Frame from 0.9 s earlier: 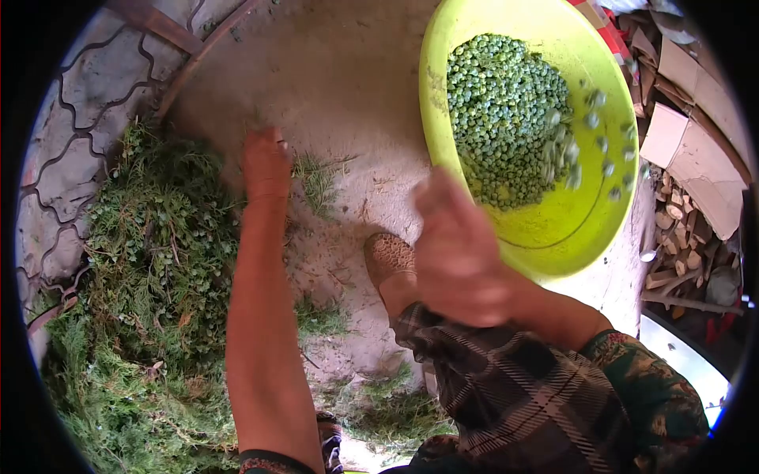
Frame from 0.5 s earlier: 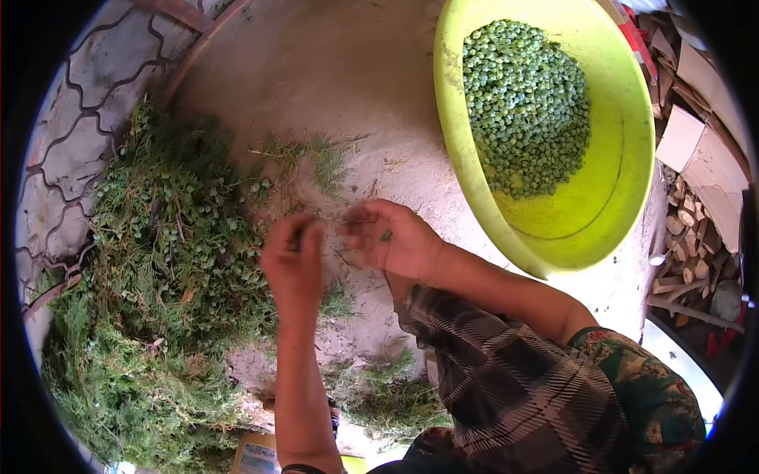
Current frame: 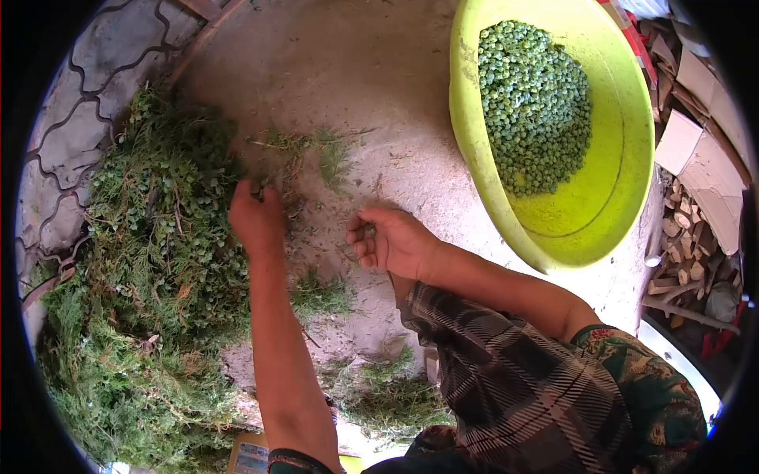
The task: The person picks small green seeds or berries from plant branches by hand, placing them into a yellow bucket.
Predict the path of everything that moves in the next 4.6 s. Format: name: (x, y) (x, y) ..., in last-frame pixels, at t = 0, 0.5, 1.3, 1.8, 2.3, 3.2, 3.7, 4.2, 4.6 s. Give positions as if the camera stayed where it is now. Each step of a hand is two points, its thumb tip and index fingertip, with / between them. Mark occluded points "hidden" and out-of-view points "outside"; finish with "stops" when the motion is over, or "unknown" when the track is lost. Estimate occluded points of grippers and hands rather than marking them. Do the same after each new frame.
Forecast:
green cypress branch with berries: (299, 278) (277, 304) (251, 333) hidden hidden hidden hidden hidden hidden
left hand: (268, 186)/(254, 182) (247, 236)/(241, 232) (255, 310)/(254, 307) outside/(188, 462) outside unknown
right hand: (362, 211)/(355, 225) (346, 229)/(339, 243) (341, 241)/(332, 255) (263, 430)/(264, 425) unknown

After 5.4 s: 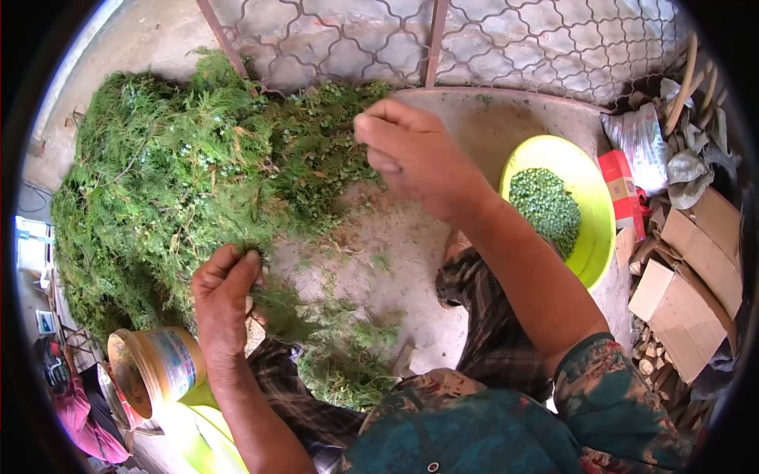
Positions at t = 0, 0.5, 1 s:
green cypress branch with berries: (275, 284) (299, 301) (291, 305)
left hand: (256, 255)/(261, 262) (239, 237)/(251, 226) (224, 230)/(234, 226)
right hand: (363, 137)/(363, 147) (329, 197)/(341, 231) (301, 289)/(298, 255)

